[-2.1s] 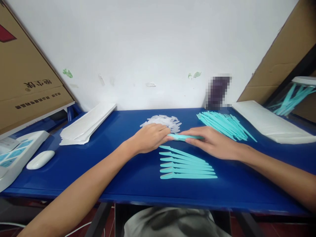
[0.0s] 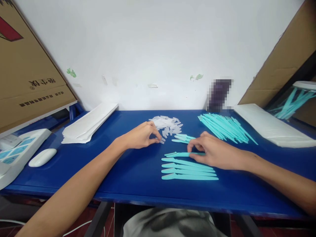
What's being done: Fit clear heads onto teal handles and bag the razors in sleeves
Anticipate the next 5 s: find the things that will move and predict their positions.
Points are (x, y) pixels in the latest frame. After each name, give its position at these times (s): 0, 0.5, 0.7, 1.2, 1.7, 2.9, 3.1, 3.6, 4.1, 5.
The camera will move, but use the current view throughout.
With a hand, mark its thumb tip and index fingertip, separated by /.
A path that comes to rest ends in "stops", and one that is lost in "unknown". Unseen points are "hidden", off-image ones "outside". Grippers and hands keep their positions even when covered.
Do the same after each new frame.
second pair of teal razors: (185, 155) (186, 136) (186, 134) (183, 142) (178, 146) (189, 144) (184, 146) stops
clear razor cap: (162, 140) (162, 141) (162, 140) (167, 145) (171, 146) hidden hidden hidden hidden hidden
left hand: (160, 143)/(163, 143) (162, 143)/(163, 142) (161, 143)/(163, 141) (167, 149)/(166, 144) (171, 148)/(171, 147) (160, 133)/(168, 130) (163, 136)/(167, 134) (164, 145)/(170, 137) (166, 143)/(168, 137) (158, 126)/(165, 131)
right hand: (189, 154)/(191, 155) (193, 138)/(192, 141) (194, 137)/(185, 132) (193, 146)/(182, 142) (190, 150)/(178, 144) (193, 145)/(189, 141) (191, 153)/(191, 145) (196, 162)/(189, 157) (188, 168)/(188, 163) (188, 164)/(189, 161)

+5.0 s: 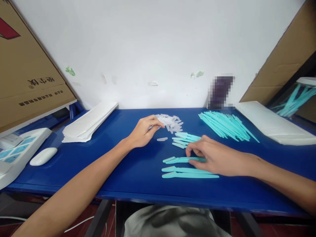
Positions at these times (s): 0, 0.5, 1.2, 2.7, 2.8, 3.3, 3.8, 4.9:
third pair of teal razors: (187, 160) (191, 135) (193, 129) (172, 145) (171, 145) (181, 139) (190, 139) (190, 141)
clear razor cap: (162, 139) (162, 139) (165, 138) (162, 144) (163, 145) hidden hidden hidden
left hand: (158, 125)/(165, 129) (161, 133)/(164, 132) (162, 139)/(164, 140) (161, 146)/(163, 147) (164, 147)/(165, 148) (172, 136)/(163, 143) (155, 123)/(150, 130) (164, 140)/(164, 140)
right hand: (189, 162)/(189, 159) (196, 139)/(196, 139) (195, 132)/(193, 133) (189, 148)/(174, 144) (187, 148)/(173, 144) (186, 140)/(174, 137) (195, 136)/(194, 137) (192, 180)/(191, 168)

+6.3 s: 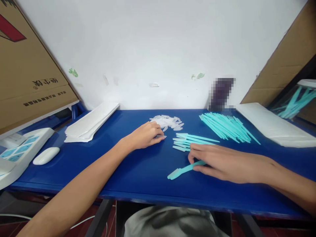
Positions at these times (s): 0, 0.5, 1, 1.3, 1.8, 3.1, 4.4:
fourth pair of teal razors: (189, 168) (190, 165) (193, 138) (191, 135) (188, 135) (187, 135) (189, 132)
clear razor cap: (164, 137) (162, 137) (166, 134) (167, 132) (170, 133) hidden hidden
left hand: (165, 139)/(164, 139) (162, 138)/(163, 137) (167, 132)/(166, 131) (167, 131)/(168, 130) (169, 130)/(169, 134) (168, 128)/(168, 121) (170, 127)/(167, 125)
right hand: (195, 168)/(194, 168) (200, 167)/(201, 168) (202, 143)/(198, 142) (196, 140)/(194, 144) (196, 140)/(186, 134) (193, 139)/(186, 136) (195, 137)/(186, 130)

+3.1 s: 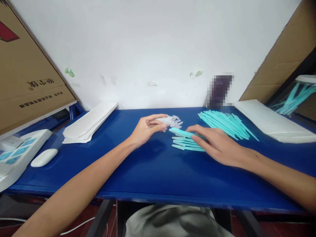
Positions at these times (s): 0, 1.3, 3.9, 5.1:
bundle of capped teal razors: hidden hidden (189, 142) (176, 120)
white plastic sleeve: (91, 122) (91, 122) hidden (123, 142)
right hand: (193, 137)/(185, 134) (194, 135)/(185, 128) (197, 146)/(191, 138) (182, 125)/(179, 124)

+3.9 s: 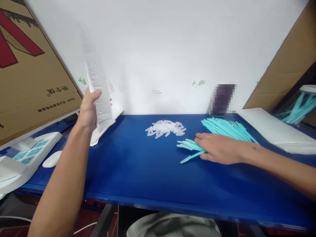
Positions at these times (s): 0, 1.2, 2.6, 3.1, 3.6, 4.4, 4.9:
bundle of capped teal razors: (193, 149) (180, 127) hidden hidden hidden hidden hidden
white plastic sleeve: hidden (131, 147) hidden (279, 126) (276, 128) stops
right hand: (200, 154)/(195, 145) (186, 132)/(183, 131) unknown

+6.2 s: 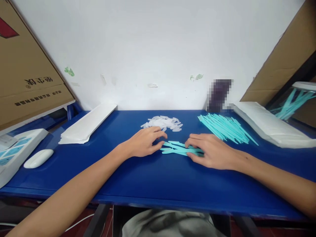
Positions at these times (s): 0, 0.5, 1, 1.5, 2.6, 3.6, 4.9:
left hand: (164, 142)/(165, 141) (167, 151)/(168, 144) (159, 140)/(160, 142) (159, 140)/(158, 141) (171, 149)/(174, 133) (172, 155)/(176, 135) (170, 148)/(175, 143)
right hand: (188, 151)/(189, 152) (187, 153)/(190, 154) (188, 157)/(192, 154) (196, 149)/(196, 150) (188, 148)/(186, 145) (185, 155)/(177, 150) (209, 128)/(215, 129)

